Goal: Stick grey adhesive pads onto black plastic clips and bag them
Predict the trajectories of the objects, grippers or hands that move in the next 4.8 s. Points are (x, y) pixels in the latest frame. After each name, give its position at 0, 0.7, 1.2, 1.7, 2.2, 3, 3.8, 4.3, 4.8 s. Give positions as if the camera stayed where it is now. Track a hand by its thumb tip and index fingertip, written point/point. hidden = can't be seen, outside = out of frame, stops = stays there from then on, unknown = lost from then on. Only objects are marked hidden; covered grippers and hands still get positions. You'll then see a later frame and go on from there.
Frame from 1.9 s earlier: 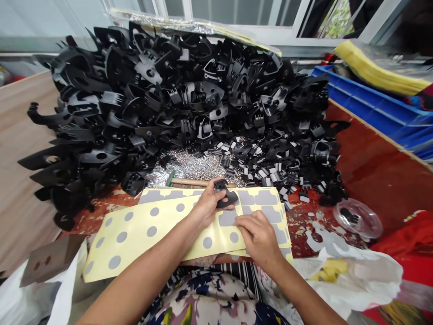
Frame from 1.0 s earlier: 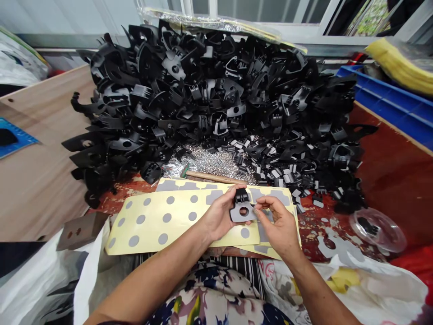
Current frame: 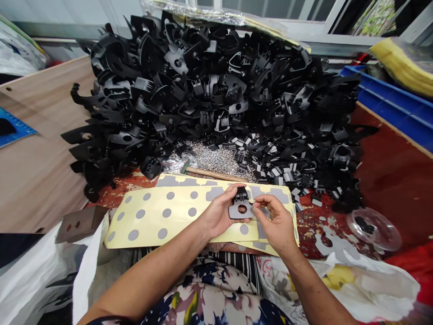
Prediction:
black plastic clip: (241, 202) (235, 202) (161, 214) hidden hidden hidden hidden hidden hidden
black plastic clip: hidden hidden hidden (247, 157) (200, 192) (208, 197) (204, 199) hidden hidden
grey adhesive pad: (241, 210) (241, 215) (170, 220) hidden hidden hidden hidden hidden hidden
grey adhesive pad: (214, 194) (214, 194) (214, 194) (214, 194) (220, 195) (210, 206) (208, 211) hidden hidden
left hand: (238, 188)/(245, 186) (245, 203)/(236, 191) (185, 226)/(187, 194) unknown
right hand: (254, 207)/(255, 201) (250, 211)/(250, 194) (248, 187)/(243, 185) (257, 151)/(247, 146) (232, 200)/(223, 194) (224, 200)/(226, 193) (219, 205)/(213, 195) (230, 197)/(225, 192) (276, 168)/(271, 162)

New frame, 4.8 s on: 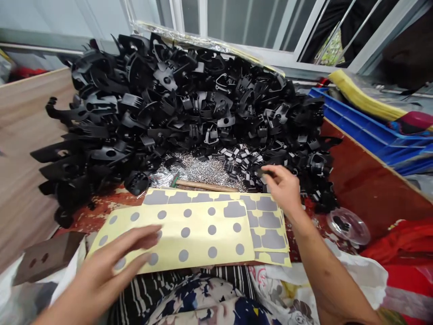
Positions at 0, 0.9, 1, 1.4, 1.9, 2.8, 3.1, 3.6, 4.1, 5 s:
black plastic clip: hidden (233, 238) (234, 238) (234, 238) (206, 212) (202, 215) (209, 217) (208, 216) (207, 216) (209, 221)
grey adhesive pad: (235, 209) (235, 209) (235, 210) (222, 193) (224, 227) (212, 230) (206, 226) (205, 226) (204, 226) (211, 232)
right hand: (263, 178)/(259, 173) (247, 211)/(241, 211) (246, 212)/(239, 211) (242, 209)/(238, 197) (242, 221)/(243, 205) (226, 218)/(226, 197) (220, 215)/(224, 198) (220, 216)/(223, 201) (218, 216)/(220, 202) (224, 222)/(225, 208)

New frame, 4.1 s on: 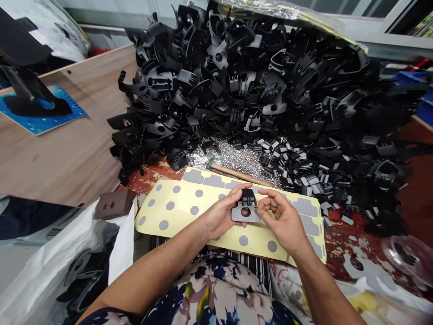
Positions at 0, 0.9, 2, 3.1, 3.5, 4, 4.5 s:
grey adhesive pad: (246, 214) (249, 223) hidden hidden hidden hidden hidden
yellow backing sheet with grey dots: (210, 218) (210, 218) (222, 217) outside (368, 314) (371, 307) hidden
left hand: (244, 190)/(252, 185) (255, 212)/(245, 197) unknown
right hand: (257, 208)/(259, 193) (259, 215)/(263, 201) (215, 242)/(210, 221) outside (372, 311)/(370, 306) unknown

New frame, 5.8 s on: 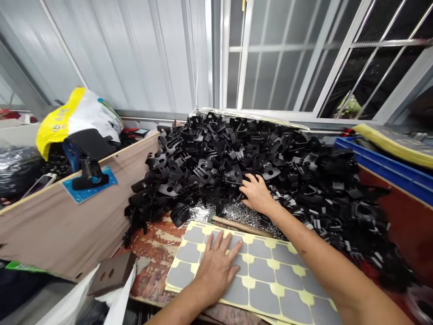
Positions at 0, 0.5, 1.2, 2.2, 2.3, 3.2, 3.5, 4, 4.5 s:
black plastic clip: hidden (265, 193) (241, 241) (252, 248) (252, 249) (253, 260) (253, 258) hidden hidden
grey adhesive pad: (235, 291) (235, 291) (235, 291) (248, 280) outside (255, 270) (254, 269) hidden hidden
left hand: (233, 266)/(242, 242) (246, 260)/(250, 243) (242, 235)/(241, 225) (257, 250)/(253, 234) (257, 249)/(253, 234) (247, 241)/(255, 240) (256, 254)/(253, 241) unknown
right hand: (242, 200)/(241, 192) (272, 203)/(269, 203) (252, 246)/(242, 244) (268, 302)/(263, 302) outside/(268, 321) (267, 262)/(271, 261) (267, 264)/(269, 264) (266, 259)/(270, 243) (258, 236)/(251, 233)

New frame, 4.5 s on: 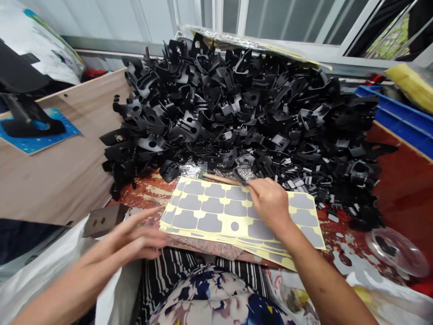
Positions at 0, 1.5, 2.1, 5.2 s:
black plastic clip: (242, 178) (229, 208) (230, 207) hidden
grey adhesive pad: (236, 209) (237, 221) (230, 215) hidden
left hand: (170, 229)/(171, 204) (225, 195)/(233, 191) (224, 193)/(231, 191) (225, 221)/(235, 219)
right hand: (248, 191)/(241, 188) (248, 212)/(253, 207) (243, 208)/(246, 207) unknown

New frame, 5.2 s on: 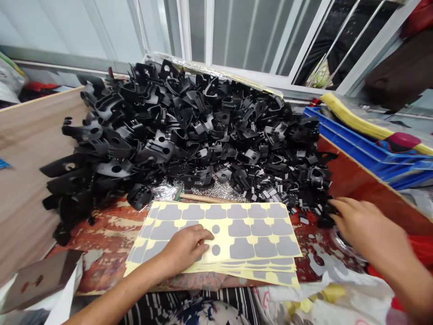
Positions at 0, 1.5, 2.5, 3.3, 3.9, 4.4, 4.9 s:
black plastic clip: hidden (194, 208) (203, 224) (202, 223) (203, 229) (144, 242) hidden
grey adhesive pad: (216, 212) (216, 213) (205, 232) (202, 233) (206, 240) (152, 255) hidden
left hand: (204, 246)/(215, 242) (199, 217)/(191, 196) (194, 208)/(205, 206) (204, 221)/(204, 208) (215, 230)/(201, 217) (172, 242)/(163, 214) unknown

